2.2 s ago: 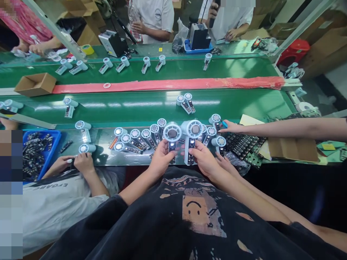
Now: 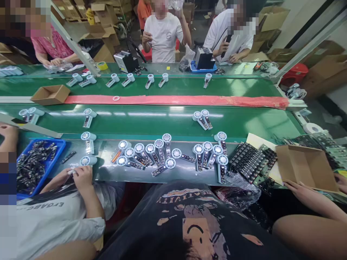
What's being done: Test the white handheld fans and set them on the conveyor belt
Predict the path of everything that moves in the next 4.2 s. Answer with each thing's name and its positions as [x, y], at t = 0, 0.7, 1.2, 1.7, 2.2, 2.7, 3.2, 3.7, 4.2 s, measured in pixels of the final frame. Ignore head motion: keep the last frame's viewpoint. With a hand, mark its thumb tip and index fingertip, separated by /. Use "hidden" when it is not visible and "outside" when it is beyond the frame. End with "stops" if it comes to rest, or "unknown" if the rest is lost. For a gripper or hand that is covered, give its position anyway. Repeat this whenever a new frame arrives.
white handheld fan: hidden [170, 141] [178, 144] [178, 143] [180, 146] [178, 145] [172, 136] [168, 123] [168, 109]
white handheld fan: hidden [204, 134] [201, 138] [201, 137] [204, 141] [199, 139] [187, 130] [181, 120] [179, 110]
left hand: [98, 157]/[97, 169] [172, 151]/[167, 140] [183, 155]/[175, 143] [183, 154]/[175, 144] [185, 157]/[175, 148] [187, 160]/[175, 146] [177, 149]/[170, 141] [173, 135]/[167, 131] [167, 118]/[170, 118]
right hand: [287, 177]/[289, 190] [200, 146]/[200, 134] [198, 151]/[200, 137] [198, 151]/[201, 137] [197, 153]/[204, 138] [195, 156]/[199, 139] [185, 143]/[186, 134] [179, 132]/[184, 126] [169, 127]/[178, 116]

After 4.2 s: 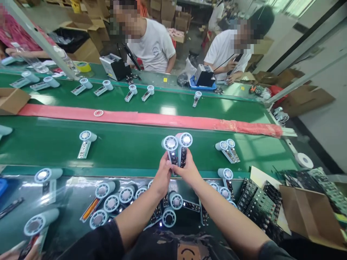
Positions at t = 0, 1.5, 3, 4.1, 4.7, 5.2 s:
white handheld fan: [171, 149] [183, 128] [183, 120] hidden hidden hidden
white handheld fan: [184, 147] [189, 123] [189, 118] hidden hidden hidden
white handheld fan: [225, 149] [224, 147] [114, 188] outside outside outside
white handheld fan: [233, 149] [232, 146] [131, 177] [233, 256] outside outside
left hand: [170, 159]/[170, 151] [175, 192]/[175, 186] [141, 188]/[138, 178] outside/[185, 240] outside/[198, 251] outside/[197, 251]
right hand: [170, 166]/[180, 148] [221, 158]/[222, 155] [180, 125]/[190, 123] [211, 248]/[211, 209] outside/[214, 224] outside/[209, 228]

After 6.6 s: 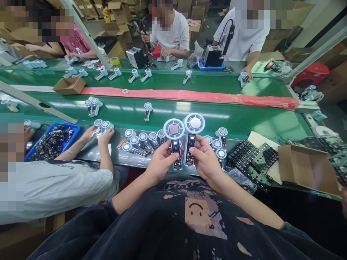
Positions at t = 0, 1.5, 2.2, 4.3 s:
left hand: [182, 153]/[181, 141] [184, 154]/[182, 141] [182, 154]/[180, 147] [101, 138]/[100, 143]
right hand: [187, 148]/[191, 137] [188, 149]/[193, 137] [185, 150]/[189, 143] [242, 156]/[232, 156]

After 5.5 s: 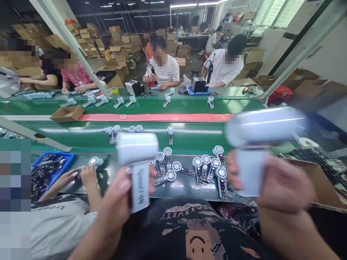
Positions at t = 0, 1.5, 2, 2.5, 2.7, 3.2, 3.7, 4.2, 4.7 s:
white handheld fan: hidden [176, 157] [174, 158] [162, 149] [156, 141] [173, 126] [193, 114] stops
white handheld fan: hidden [196, 153] [192, 154] [177, 144] [171, 138] [185, 130] [199, 112] stops
white handheld fan: [171, 134] [171, 134] [171, 134] [171, 134] [171, 134] [171, 134] [171, 134] [171, 134] [189, 119]
pair of white handheld fans: [136, 130] [136, 130] [136, 130] [136, 130] [136, 130] [136, 130] [136, 130] [136, 130] [161, 118]

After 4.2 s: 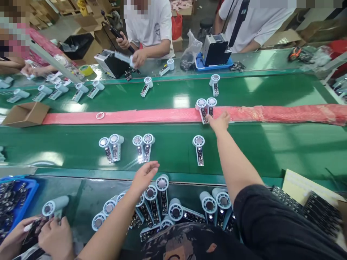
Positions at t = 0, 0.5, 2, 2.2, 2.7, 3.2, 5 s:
white handheld fan: [199, 148] [200, 148] [171, 225] [177, 227] [179, 231] [190, 226] [187, 216]
pair of white handheld fans: [143, 146] [148, 143] [106, 240] [109, 230] [110, 225] [110, 222] [100, 240]
left hand: [156, 166]/[156, 162] [153, 152]/[152, 149] [121, 245]/[121, 236] [125, 233]/[122, 227] [128, 226]/[123, 223] [131, 225]/[124, 218] unknown
right hand: [206, 120]/[219, 114] [195, 158]/[196, 155] [166, 241]/[179, 209] [172, 240]/[184, 208] [176, 237]/[185, 210] [188, 230]/[194, 214] [177, 220]/[179, 210]

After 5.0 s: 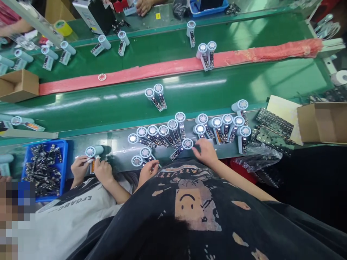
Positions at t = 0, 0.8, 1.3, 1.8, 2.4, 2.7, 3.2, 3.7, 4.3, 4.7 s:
white handheld fan: [201, 134] [191, 135] [191, 135] [191, 135] hidden hidden hidden hidden hidden hidden
white handheld fan: [152, 98] [152, 98] [156, 97] [160, 89] [173, 97] [170, 124] [162, 148] [168, 146] [171, 154] [172, 150]
white handheld fan: [160, 95] [160, 95] [165, 96] [169, 83] [198, 81] [205, 114] [202, 147] [207, 148] [206, 151] [204, 149]
right hand: [190, 149]/[190, 144] [195, 149]/[190, 143] [179, 111]/[175, 106] [165, 93]/[164, 96] [189, 108]/[186, 102] [199, 130]/[195, 118] [196, 152]/[196, 135] [204, 149]/[200, 135] [201, 150]/[197, 139] [199, 148]/[196, 140]

